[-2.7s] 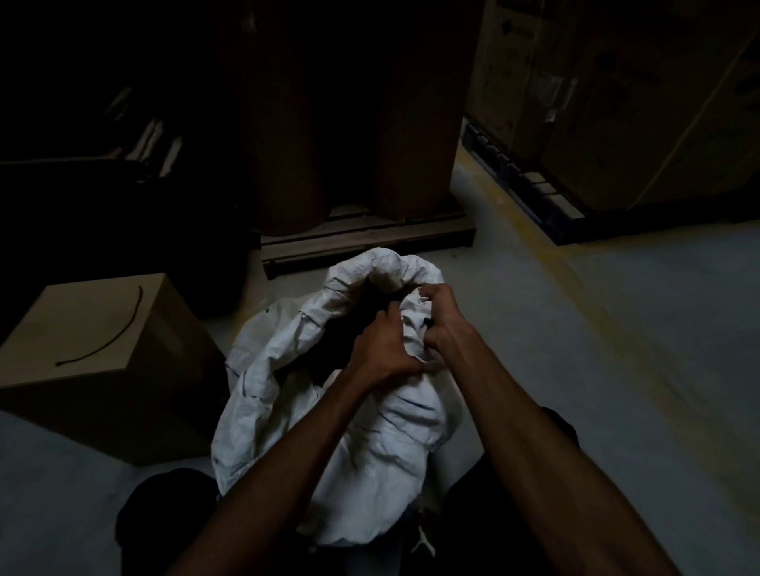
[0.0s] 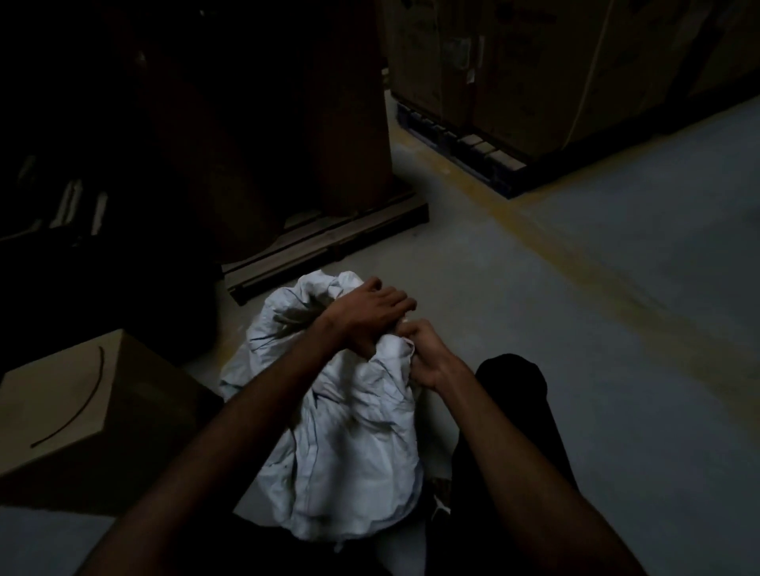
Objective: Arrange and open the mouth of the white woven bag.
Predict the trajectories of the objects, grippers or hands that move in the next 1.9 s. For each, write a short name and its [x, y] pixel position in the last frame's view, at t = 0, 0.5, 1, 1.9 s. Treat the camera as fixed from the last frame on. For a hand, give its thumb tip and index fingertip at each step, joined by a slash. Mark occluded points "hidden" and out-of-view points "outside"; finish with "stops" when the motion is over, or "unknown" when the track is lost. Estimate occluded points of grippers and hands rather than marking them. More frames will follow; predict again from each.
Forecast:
white woven bag: [332, 404] [329, 402] [299, 394] [308, 389]
left hand: [378, 352]/[404, 311] [388, 320]/[403, 275] [351, 389]/[337, 351] [294, 404]/[306, 417]
right hand: [387, 330]/[379, 330] [380, 352]/[393, 343] [347, 343]/[332, 355] [346, 376]/[340, 366]

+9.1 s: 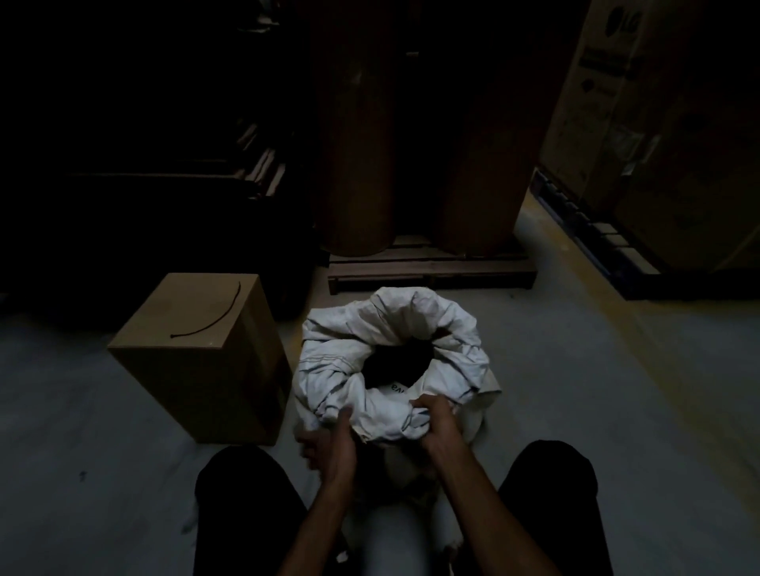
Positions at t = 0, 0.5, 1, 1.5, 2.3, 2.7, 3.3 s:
white woven bag: [394, 378] [391, 385] [393, 381] [397, 394] [392, 390] [400, 408] [402, 398]
right hand: [415, 412]/[410, 408] [400, 429]/[383, 448] [418, 427]/[441, 382] [429, 419]/[423, 391] [440, 389]/[438, 345] [439, 364]/[438, 350] [433, 349]/[449, 323]

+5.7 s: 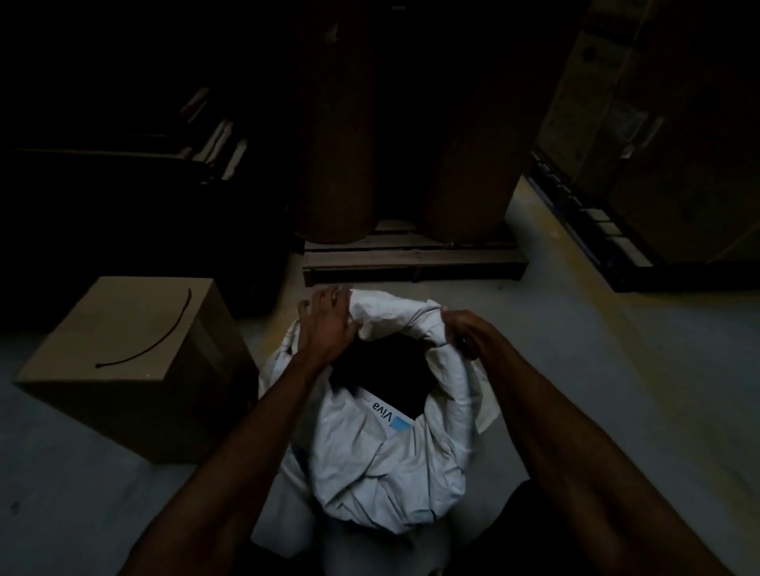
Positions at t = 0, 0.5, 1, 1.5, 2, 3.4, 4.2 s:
white woven bag: [380, 410] [389, 423] [384, 412] [381, 426] [379, 423] [376, 419] [378, 399]
left hand: [359, 321]/[347, 289] [347, 324]/[341, 323] [346, 294]/[347, 302] [374, 328]/[374, 321] [362, 314]/[361, 314] [347, 386]/[336, 342] [349, 359]/[348, 328]

